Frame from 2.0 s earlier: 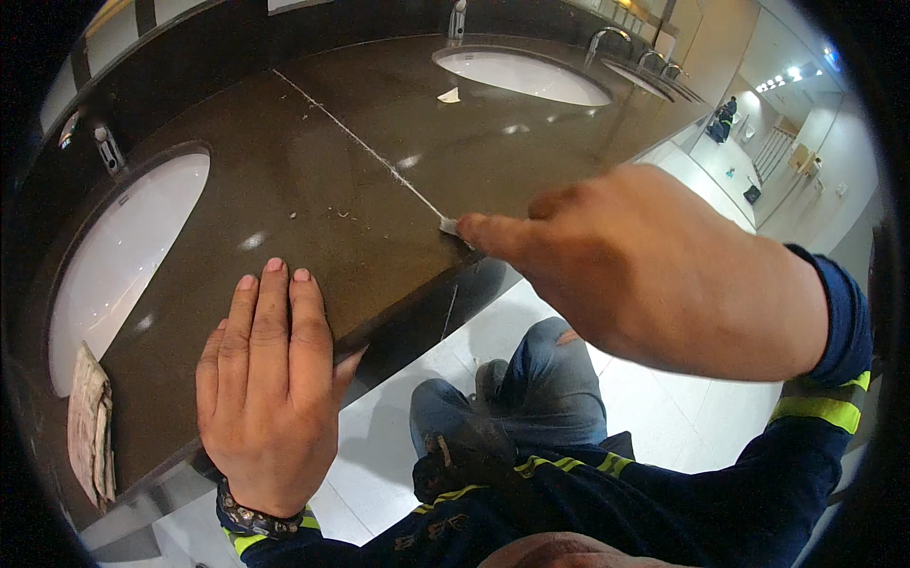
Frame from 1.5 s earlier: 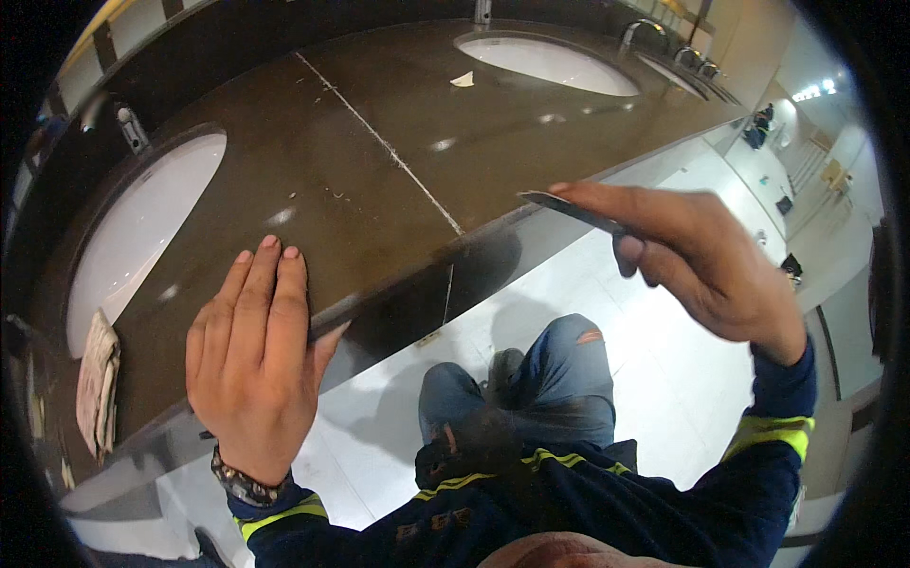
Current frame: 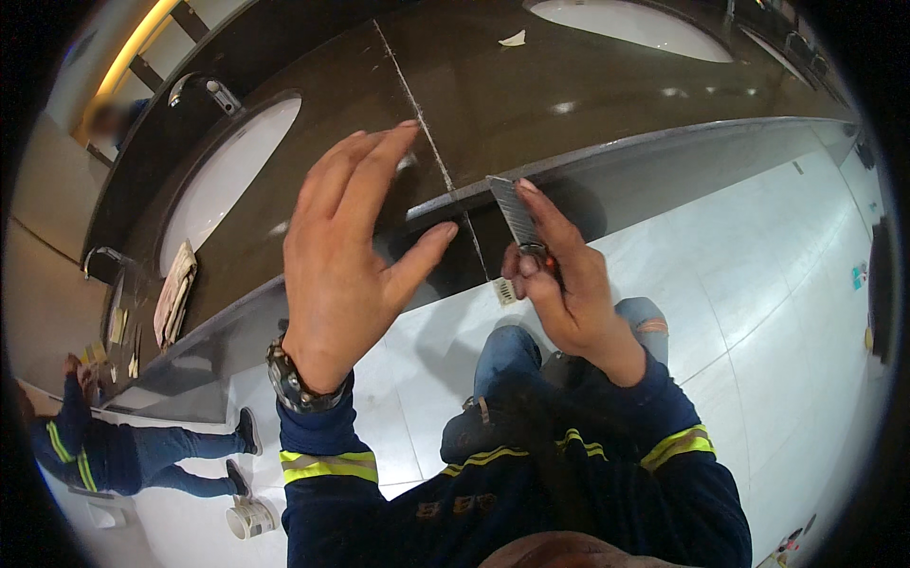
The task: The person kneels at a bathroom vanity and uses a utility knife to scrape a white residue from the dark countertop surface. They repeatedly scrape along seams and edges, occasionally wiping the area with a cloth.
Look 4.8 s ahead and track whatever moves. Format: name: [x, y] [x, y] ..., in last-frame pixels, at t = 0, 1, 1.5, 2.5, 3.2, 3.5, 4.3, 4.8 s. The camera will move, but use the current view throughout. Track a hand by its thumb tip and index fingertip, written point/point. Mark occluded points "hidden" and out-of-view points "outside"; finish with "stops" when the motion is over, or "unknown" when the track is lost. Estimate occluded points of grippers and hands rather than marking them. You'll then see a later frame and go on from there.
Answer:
orange and blue utility knife: [532, 250] [501, 242] [488, 250] [519, 222] [512, 229] [516, 219] [588, 260] [486, 267]
left hand: [430, 228]/[404, 138] [390, 254]/[347, 193] [426, 244]/[402, 227] [415, 228]/[411, 210] [415, 234]/[407, 222] [418, 226]/[408, 213] [463, 210]/[411, 134] [428, 245]/[398, 180]
right hand: [530, 259]/[521, 180] [496, 256]/[457, 183] [521, 282]/[509, 221] [539, 259]/[546, 212] [530, 261]/[536, 212] [531, 254]/[538, 206] [588, 285]/[576, 250] [480, 305]/[497, 251]

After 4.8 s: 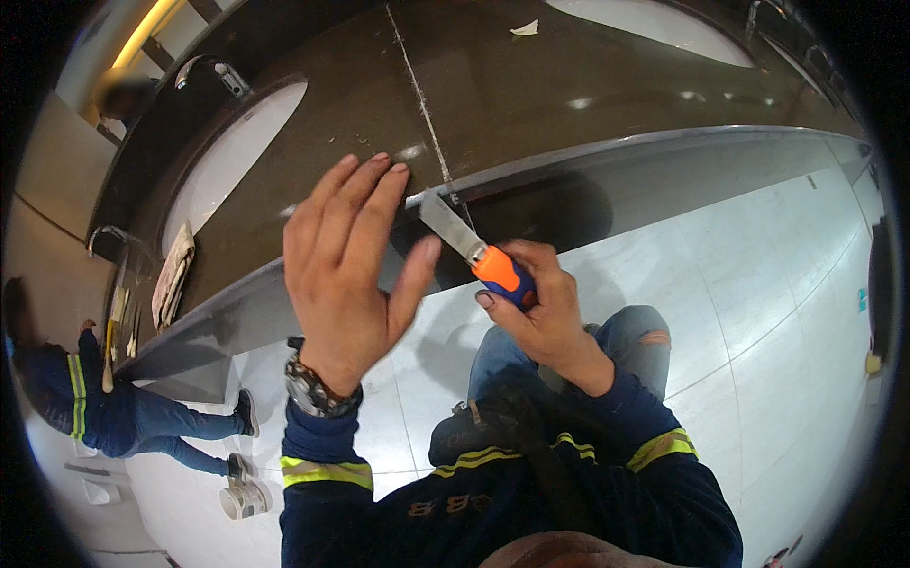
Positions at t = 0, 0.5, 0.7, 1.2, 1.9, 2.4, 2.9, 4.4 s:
orange and blue utility knife: [486, 261] [470, 244] [469, 244] [514, 251] [536, 252] [480, 240] [513, 254] [422, 251]
left hand: [426, 235]/[396, 167] [440, 224]/[419, 168] [444, 221]/[423, 166] [449, 227]/[413, 160] [456, 205]/[405, 172] [457, 271]/[420, 223] [508, 333]/[460, 246] [426, 277]/[410, 265]
right hand: [479, 299]/[499, 245] [463, 279]/[478, 232] [463, 280]/[479, 234] [494, 288]/[498, 237] [553, 278]/[515, 229] [476, 262]/[472, 228] [515, 284]/[499, 244] [494, 190]/[513, 164]

